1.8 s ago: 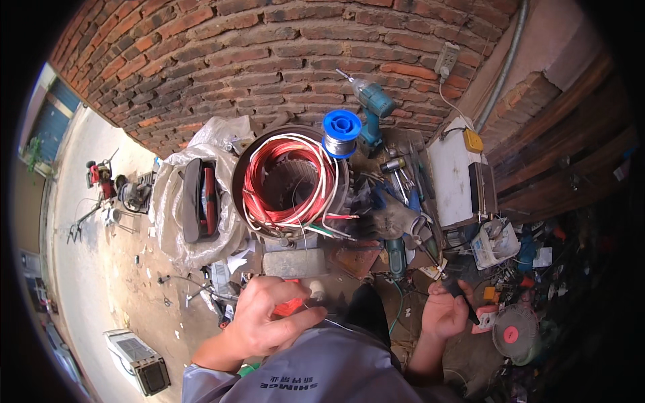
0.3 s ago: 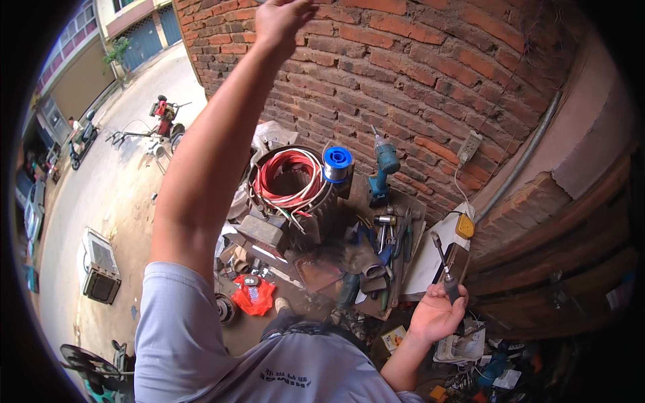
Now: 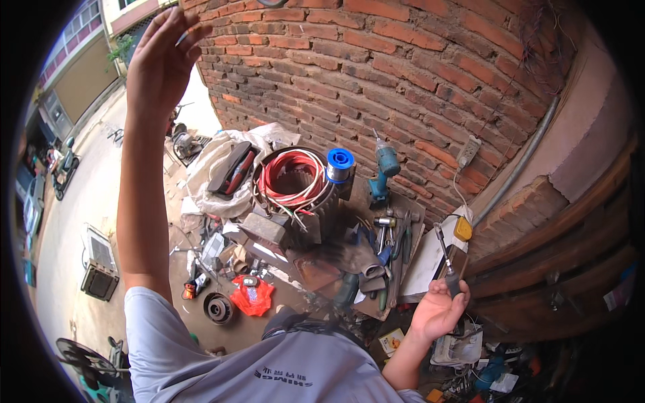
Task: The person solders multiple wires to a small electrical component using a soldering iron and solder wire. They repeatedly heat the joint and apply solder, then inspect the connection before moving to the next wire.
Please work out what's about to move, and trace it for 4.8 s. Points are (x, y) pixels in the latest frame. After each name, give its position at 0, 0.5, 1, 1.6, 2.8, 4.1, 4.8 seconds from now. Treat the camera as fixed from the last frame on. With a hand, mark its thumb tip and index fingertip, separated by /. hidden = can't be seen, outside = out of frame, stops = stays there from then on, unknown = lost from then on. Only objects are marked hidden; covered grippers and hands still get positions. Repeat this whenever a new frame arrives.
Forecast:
black-handled soldering iron: (451, 278) (436, 282) (401, 318) (401, 306) (423, 207) (395, 204) (388, 202)
thin silver strand of solder wire: (182, 38) (263, 283) (258, 288) (230, 257) (266, 249) (292, 254) (300, 252)
left hand: (167, 26)/(178, 12) (256, 293)/(255, 284) (249, 294)/(251, 287) (226, 258)/(221, 254) (263, 257)/(256, 246) (290, 261)/(282, 251) (296, 260)/(286, 251)
right hand: (462, 299)/(462, 282) (446, 317)/(449, 289) (402, 358)/(418, 325) (402, 343)/(408, 315) (434, 205)/(431, 199) (405, 189)/(399, 192) (397, 187)/(392, 191)

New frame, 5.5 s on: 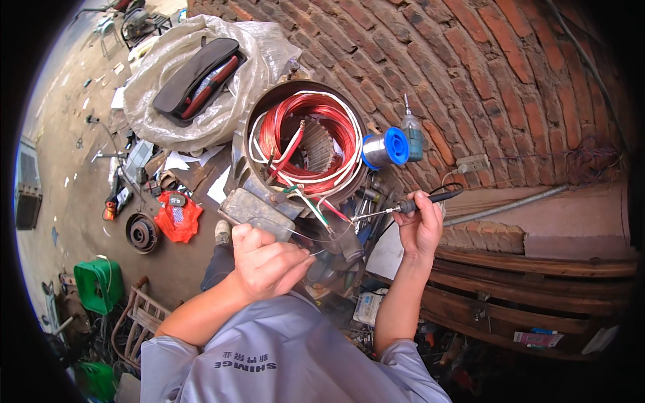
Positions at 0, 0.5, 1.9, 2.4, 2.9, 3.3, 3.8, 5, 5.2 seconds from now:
thin silver strand of solder wire: (319, 253) (319, 251) (320, 245) (320, 246) (322, 244) (323, 242) (329, 241) (332, 237) (332, 244)
left hand: (305, 257)/(302, 254) (304, 257)/(302, 253) (308, 253)/(304, 252) (308, 254)/(304, 254) (309, 252)/(306, 251) (314, 249)/(310, 248) (318, 249)/(315, 250) (325, 246)/(322, 245) (324, 257)/(320, 254)

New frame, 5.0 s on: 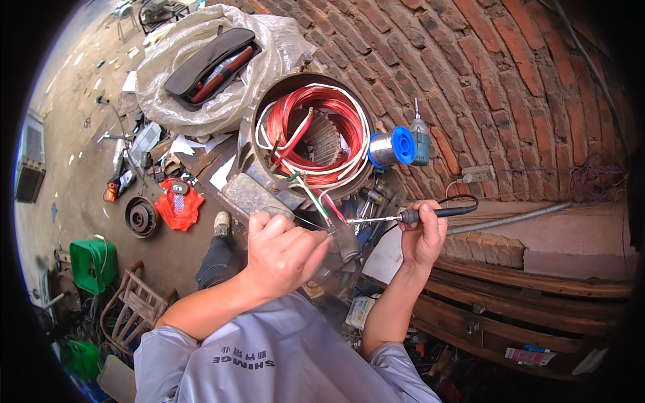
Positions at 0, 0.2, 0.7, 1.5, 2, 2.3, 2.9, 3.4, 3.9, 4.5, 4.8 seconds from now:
thin silver strand of solder wire: (332, 232) (330, 239) (305, 265) (317, 241) (318, 235) (319, 236) (321, 234) (324, 231) (329, 231) (333, 229) (324, 242)
left hand: (323, 241)/(320, 239) (321, 251)/(317, 248) (198, 252)/(212, 253) (299, 248)/(292, 247) (303, 242)/(298, 241) (306, 242)/(300, 241) (311, 241)/(305, 239) (314, 239)/(309, 237) (320, 239)/(313, 236) (324, 237)/(318, 234) (309, 247)/(307, 240)

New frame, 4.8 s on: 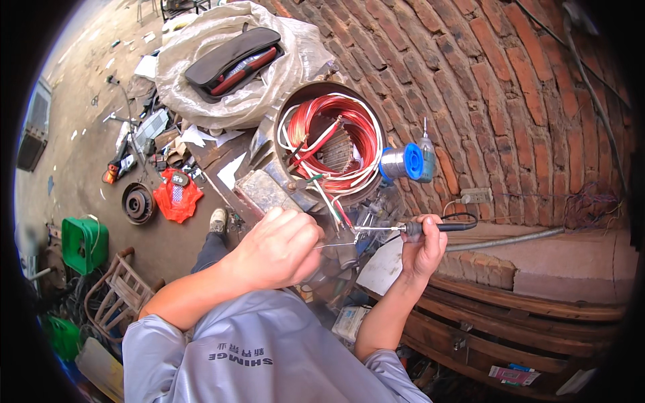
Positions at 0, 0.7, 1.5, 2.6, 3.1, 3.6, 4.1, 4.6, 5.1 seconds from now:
thin silver strand of solder wire: (332, 245) (328, 240) (332, 239) (339, 236) (341, 236) (343, 236) (329, 233) (332, 237) (335, 233)
left hand: (316, 249)/(315, 242) (303, 254)/(310, 240) (310, 250)/(318, 242) (319, 247)/(327, 239) (323, 248)/(331, 239) (325, 248)/(333, 239) (287, 261)/(310, 240) (314, 251)/(319, 242) (317, 248)/(320, 241)

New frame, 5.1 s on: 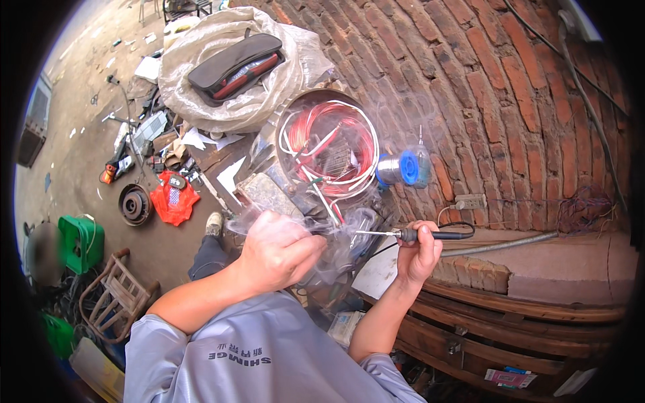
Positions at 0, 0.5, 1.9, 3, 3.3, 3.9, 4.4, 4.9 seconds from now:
black-handled soldering iron: (408, 235) (408, 235) (407, 234) (410, 230) (412, 226) stops
left hand: (315, 250)/(318, 244) (318, 248)/(322, 242) (323, 243)/(325, 237) (307, 240)/(315, 231) (310, 235)/(319, 225) (320, 234)/(320, 230) (323, 233)/(322, 230) (325, 232)/(324, 229)
right hand: (424, 228)/(416, 226) (424, 228)/(416, 228) (423, 227)/(415, 226) (427, 223)/(419, 221) (429, 220)/(421, 219) (429, 213)/(421, 214) stops

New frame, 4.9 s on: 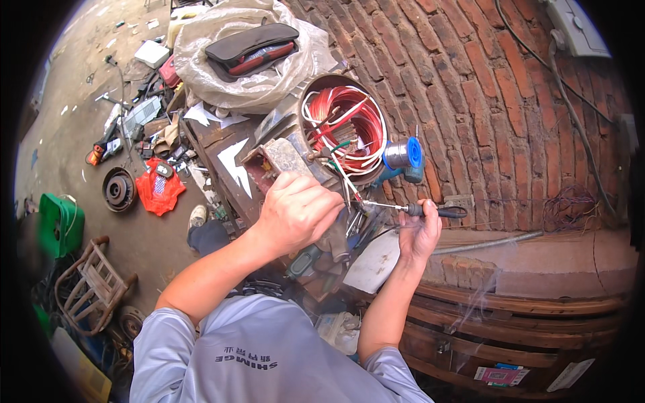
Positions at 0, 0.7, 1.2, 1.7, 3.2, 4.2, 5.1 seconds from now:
left hand: (334, 209)/(336, 204) (338, 209)/(338, 206) (341, 210)/(342, 207) (340, 208)/(342, 205) (317, 215)/(325, 206) (329, 216)/(337, 209) (335, 217)/(340, 209)

